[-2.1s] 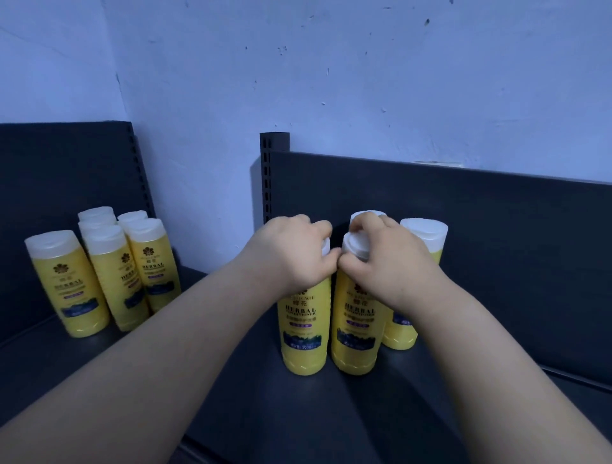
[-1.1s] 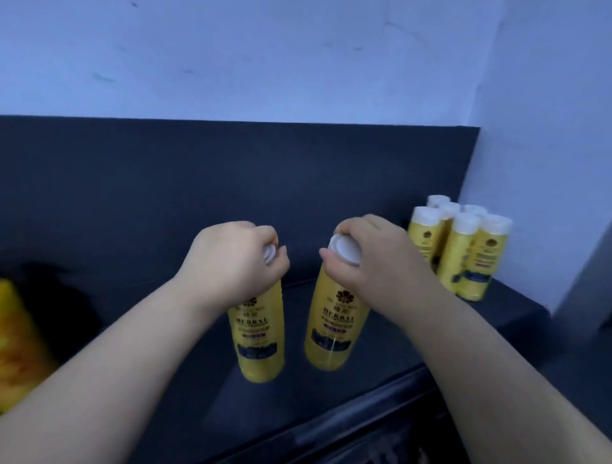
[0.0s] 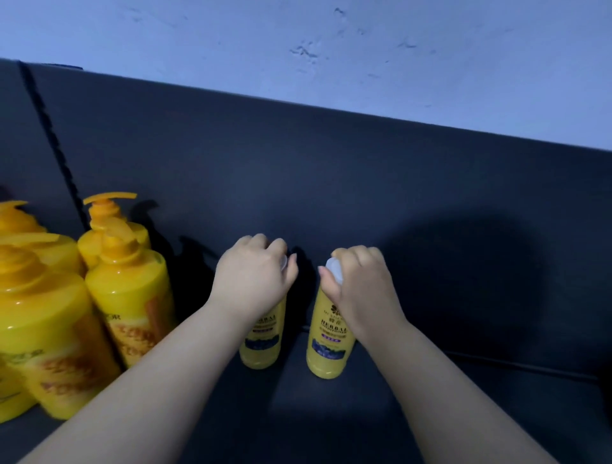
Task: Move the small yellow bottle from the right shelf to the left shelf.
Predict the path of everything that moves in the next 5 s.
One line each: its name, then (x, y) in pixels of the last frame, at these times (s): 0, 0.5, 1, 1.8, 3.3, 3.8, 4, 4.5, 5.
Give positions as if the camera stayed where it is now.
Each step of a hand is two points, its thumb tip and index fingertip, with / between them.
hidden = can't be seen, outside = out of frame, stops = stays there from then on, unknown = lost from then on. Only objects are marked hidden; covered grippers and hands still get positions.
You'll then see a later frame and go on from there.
small yellow bottle with white cap: (264, 320) (266, 317) (261, 283) stops
small yellow bottle with white cap: (332, 323) (317, 304) (328, 293) stops
left hand: (290, 253)/(272, 264) (281, 242)/(269, 245) (280, 263)/(275, 239) outside outside outside outside outside unknown
right hand: (323, 265)/(335, 266) (320, 248)/(330, 250) (321, 279)/(330, 244) outside outside outside outside outside unknown

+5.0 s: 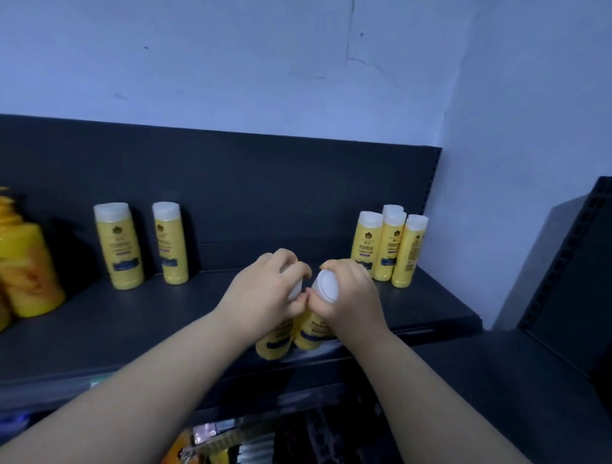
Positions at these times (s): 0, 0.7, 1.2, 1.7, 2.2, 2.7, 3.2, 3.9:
small yellow bottle with white cap: (278, 323) (68, 315) (41, 298) (56, 286) (70, 268) (51, 259) stops
small yellow bottle with white cap: (317, 314) (130, 296) (108, 283) (117, 262) (123, 255) (116, 252) stops
left hand: (306, 295)/(303, 278) (83, 294)/(82, 269) (56, 266)/(56, 247) (72, 252)/(76, 238) (82, 233)/(87, 228) (65, 241)/(80, 221) (81, 267)/(100, 234) (224, 341)/(241, 299)
right hand: (311, 291)/(321, 273) (112, 272)/(134, 256) (97, 273)/(110, 251) (89, 236)/(109, 223) (106, 219)/(120, 218) (86, 241)/(102, 225) (96, 269)/(123, 246) (232, 334)/(260, 295)

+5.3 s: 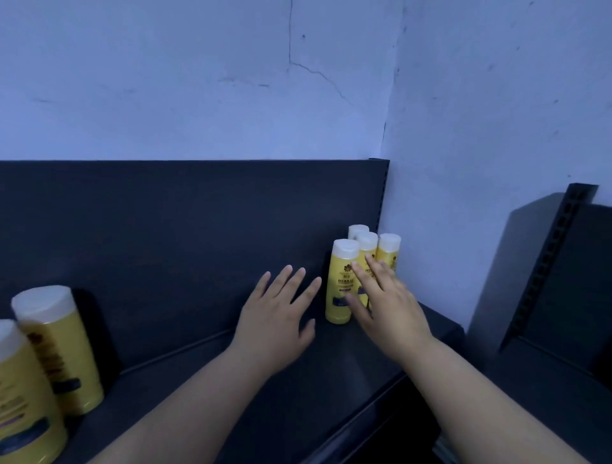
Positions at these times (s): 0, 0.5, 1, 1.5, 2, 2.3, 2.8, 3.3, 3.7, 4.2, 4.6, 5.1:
small yellow bottle with white cap: (341, 281) (341, 281) (344, 281) (343, 282) (347, 284) (347, 292) (347, 299) (324, 306) (161, 427) outside outside outside
small yellow bottle with white cap: (387, 256) (387, 256) (387, 256) (387, 270) (399, 278) (391, 286) (381, 296) (359, 299) (222, 400) outside outside outside
left hand: (312, 322)/(310, 290) (347, 274)/(345, 251) (366, 245)/(360, 237) (363, 246)/(355, 239) (369, 249)/(359, 240) (372, 256)/(365, 246) (370, 260)/(357, 252) (347, 264)/(337, 251) (194, 359)/(187, 324) outside outside outside
right hand: (346, 293)/(354, 257) (372, 260)/(378, 236) (371, 241)/(374, 240) (372, 243)/(382, 235) (395, 254)/(401, 244) (382, 260)/(385, 243) (369, 259)/(373, 249) (340, 267)/(338, 245) (182, 354)/(183, 308) outside outside outside

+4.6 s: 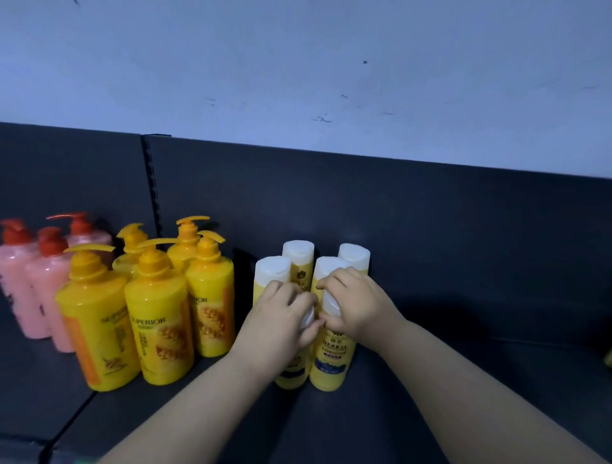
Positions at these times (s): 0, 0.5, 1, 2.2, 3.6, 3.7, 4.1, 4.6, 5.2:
small yellow bottle with white cap: (295, 349) (300, 325) (274, 328) stops
small yellow bottle with white cap: (333, 346) (337, 324) (336, 296) stops
small yellow bottle with white cap: outside outside outside outside outside outside outside (595, 343) (594, 356)
left hand: (322, 320)/(310, 306) (315, 296)/(312, 272) (286, 326)/(285, 291) outside outside outside outside outside outside
right hand: (316, 313)/(319, 288) (322, 290)/(324, 271) (312, 311)/(321, 278) outside outside outside outside outside outside

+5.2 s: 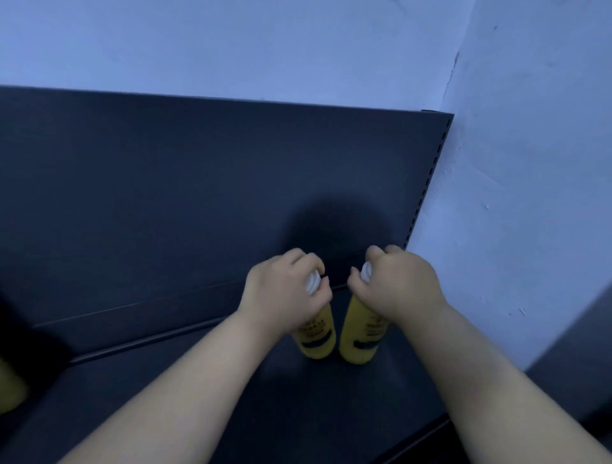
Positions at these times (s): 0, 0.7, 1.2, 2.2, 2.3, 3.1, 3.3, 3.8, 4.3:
small yellow bottle with white cap: (314, 320) outside outside outside stops
small yellow bottle with white cap: (364, 320) outside outside outside stops
right hand: (350, 264)/(372, 268) outside outside unknown

